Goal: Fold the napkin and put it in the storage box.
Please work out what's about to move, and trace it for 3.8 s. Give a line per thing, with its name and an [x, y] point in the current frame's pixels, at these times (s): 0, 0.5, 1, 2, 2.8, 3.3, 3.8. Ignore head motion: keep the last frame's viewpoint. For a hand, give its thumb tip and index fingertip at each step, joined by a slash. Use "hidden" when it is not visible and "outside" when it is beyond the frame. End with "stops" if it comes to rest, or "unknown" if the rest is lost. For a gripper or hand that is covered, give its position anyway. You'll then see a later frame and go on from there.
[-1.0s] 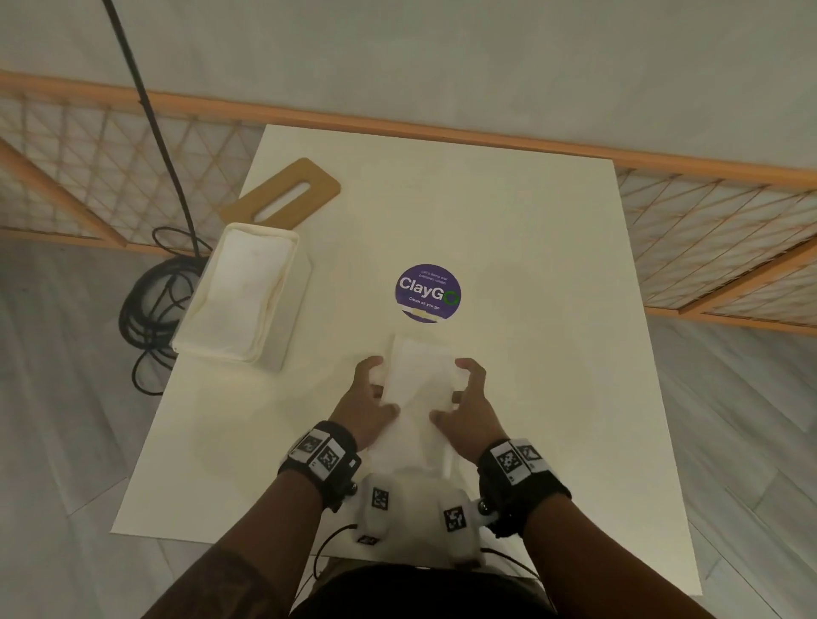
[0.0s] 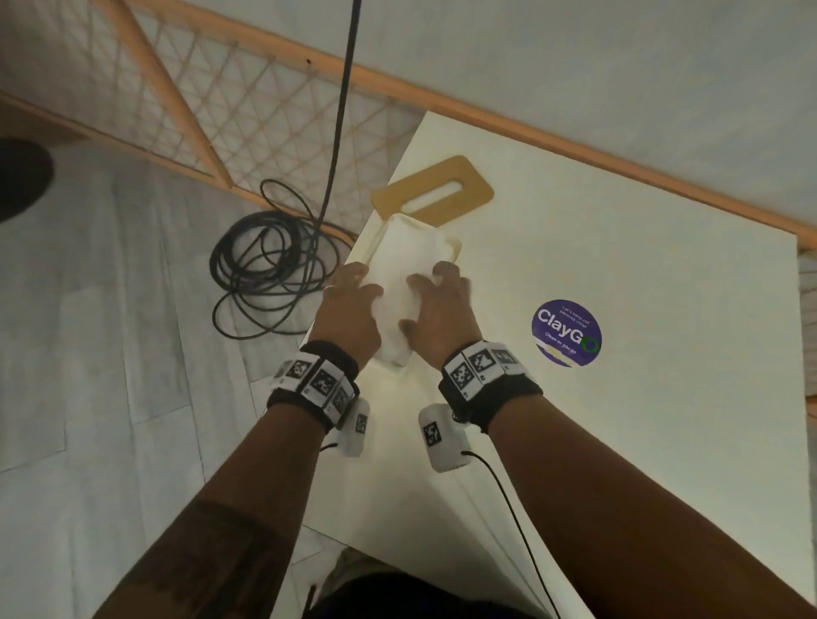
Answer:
folded white napkin: [402, 283] [398, 275] [557, 328] [598, 354] stops
cream rectangular storage box: [403, 294] [398, 288] [560, 331] [598, 359] [598, 359] hidden hidden
slotted wooden lid: [433, 195] [433, 195] [433, 195] [439, 190] [557, 228] [626, 361] [613, 356]
left hand: [362, 319]/[378, 299] [401, 329]/[392, 284] [509, 332]/[518, 303] [440, 236]/[419, 197] [528, 288]/[527, 250] [574, 400]/[589, 361] [568, 388]/[563, 301]
right hand: [401, 321]/[415, 277] [405, 299]/[426, 255] [563, 356]/[597, 345] [611, 384]/[649, 373] [605, 393]/[645, 376] [723, 397]/[738, 357] [661, 382]/[687, 347]

